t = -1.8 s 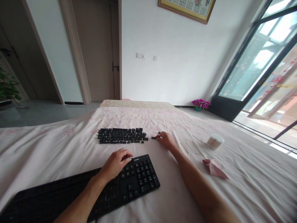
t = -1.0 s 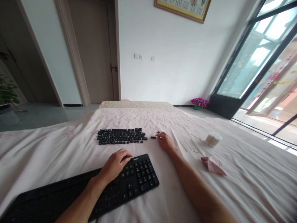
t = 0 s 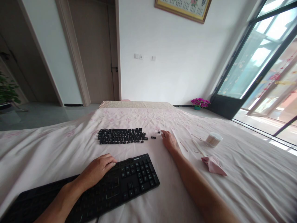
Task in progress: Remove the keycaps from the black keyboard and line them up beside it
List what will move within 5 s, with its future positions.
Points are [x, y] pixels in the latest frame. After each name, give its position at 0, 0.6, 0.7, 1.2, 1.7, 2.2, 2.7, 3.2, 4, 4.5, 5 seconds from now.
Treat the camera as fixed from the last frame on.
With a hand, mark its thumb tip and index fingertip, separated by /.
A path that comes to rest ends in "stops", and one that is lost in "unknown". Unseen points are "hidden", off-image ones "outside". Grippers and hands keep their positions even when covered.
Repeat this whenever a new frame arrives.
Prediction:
wire keycap puller: [161, 134] hidden hidden hidden [160, 136] [164, 133] [145, 141] [123, 159] [118, 165] [125, 152] [128, 161]
black keycap: [159, 132] [159, 132] [160, 133] [160, 135] [158, 136] stops
left hand: [115, 162]/[118, 165] [114, 162]/[116, 165] [114, 162]/[116, 165] [115, 162]/[117, 165] [115, 162]/[117, 165] [115, 161]/[117, 165] [112, 164]/[117, 162] [113, 164]/[118, 164] [117, 166]/[117, 169] [121, 169]/[119, 171] [123, 165]/[121, 171]
right hand: [163, 134]/[162, 131] [159, 133]/[158, 133] [159, 133]/[158, 133] [160, 137]/[158, 135] [158, 137]/[156, 136] [162, 133]/[160, 133] [136, 142]/[133, 140] [119, 162]/[115, 163] [111, 172]/[109, 175] [117, 161]/[117, 170] [122, 161]/[122, 169]

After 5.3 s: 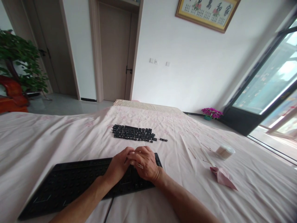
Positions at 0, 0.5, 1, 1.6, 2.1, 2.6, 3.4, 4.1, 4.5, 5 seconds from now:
wire keycap puller: [138, 165] [139, 145] [146, 142] [165, 141] [166, 138] [142, 152] [138, 155] hidden hidden [149, 171]
black keycap: hidden [131, 155] [142, 145] [162, 142] stops
left hand: [134, 157]/[135, 154] [130, 156]/[130, 142] [131, 158]/[133, 145] [131, 159]/[136, 151] [131, 159]/[136, 155] [131, 159]/[136, 156] [133, 161]/[135, 161] [140, 158]/[139, 162] [135, 158]/[137, 153] [137, 156]/[134, 150]
right hand: [131, 162]/[128, 160] [138, 147]/[134, 146] [144, 145]/[143, 144] [165, 141]/[163, 141] [165, 135]/[164, 138] [144, 143]/[141, 148] [135, 156]/[135, 160] [141, 154]/[140, 162] [141, 154]/[136, 157] [137, 167]/[131, 162]

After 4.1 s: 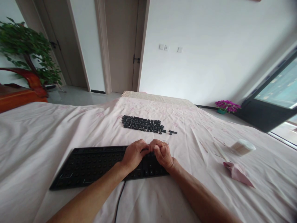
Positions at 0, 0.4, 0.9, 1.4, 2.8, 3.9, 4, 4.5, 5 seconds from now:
wire keycap puller: hidden hidden [161, 162] [148, 140] hidden [156, 144] [156, 144] [150, 145] [153, 142]
black keycap: hidden hidden hidden [144, 143] [175, 134] hidden hidden [175, 135] [175, 135]
left hand: [150, 149]/[149, 152] [145, 148]/[147, 143] [147, 146]/[144, 140] [144, 143]/[141, 135] [145, 150]/[148, 147] stops
right hand: [152, 145]/[151, 152] [152, 145]/[147, 147] [149, 156]/[142, 152] [148, 140]/[147, 142] [177, 134]/[176, 134] [158, 141]/[154, 140] [157, 142]/[153, 143] [150, 149]/[147, 151] [152, 149]/[149, 150]

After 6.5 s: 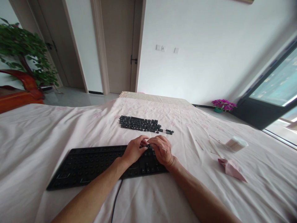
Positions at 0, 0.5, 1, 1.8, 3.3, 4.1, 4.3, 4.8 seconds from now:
wire keycap puller: [158, 147] [148, 145] [178, 131] hidden [138, 151] [141, 146] [142, 144] [143, 141]
black keycap: [148, 146] [145, 144] [175, 130] [175, 134] [173, 135] stops
left hand: [145, 148]/[149, 140] [145, 144]/[143, 132] [143, 146]/[147, 137] [144, 146]/[149, 140] [138, 151]/[140, 151] [143, 157]/[141, 156] [145, 156]/[143, 156] [141, 149]/[143, 138]
right hand: [153, 143]/[148, 143] [148, 144]/[145, 144] [177, 128]/[176, 130] [177, 133]/[177, 134] [140, 150]/[137, 154] [142, 150]/[141, 157] [145, 150]/[142, 157] [148, 142]/[144, 141]

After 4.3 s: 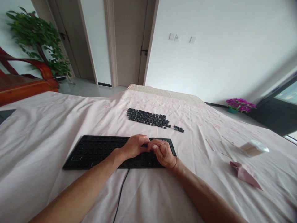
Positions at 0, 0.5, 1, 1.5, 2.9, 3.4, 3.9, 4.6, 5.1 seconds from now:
wire keycap puller: [150, 138] [152, 135] [154, 134] hidden [158, 138] [154, 142] hidden hidden [158, 136]
black keycap: hidden [149, 139] [150, 139] [178, 129] hidden [177, 131] stops
left hand: [153, 149]/[150, 149] [149, 143]/[151, 132] [150, 142]/[150, 128] [148, 142]/[153, 138] [148, 142]/[152, 140] [151, 146]/[151, 145] [152, 148]/[151, 147] [157, 147]/[153, 149] [149, 143]/[152, 129]
right hand: [154, 143]/[150, 151] [157, 136]/[153, 135] [152, 140]/[151, 139] [182, 130]/[180, 130] [159, 131]/[153, 133] [150, 143]/[148, 147] [150, 145]/[146, 150] [159, 143]/[155, 150] [158, 137]/[152, 134]

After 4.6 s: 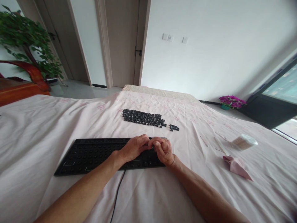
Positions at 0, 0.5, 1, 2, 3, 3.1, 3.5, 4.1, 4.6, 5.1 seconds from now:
wire keycap puller: hidden [153, 135] [154, 133] hidden [156, 139] [155, 139] [156, 135] [154, 142] [158, 137] [163, 133]
black keycap: hidden [148, 140] [150, 138] [176, 131] stops
left hand: [152, 147]/[148, 149] [144, 143]/[147, 129] [144, 141]/[145, 126] [144, 142]/[150, 137] [144, 143]/[149, 141] [144, 143]/[149, 142] [145, 144]/[149, 145] [149, 147]/[151, 149] [148, 148]/[150, 150] [148, 147]/[152, 147]
right hand: [154, 142]/[150, 150] [152, 136]/[147, 134] [152, 135]/[151, 135] [179, 130]/[177, 131] [157, 131]/[153, 137] [155, 134]/[153, 139] [152, 141]/[150, 146] [151, 143]/[149, 149] [146, 151]/[145, 153] [157, 137]/[152, 144]

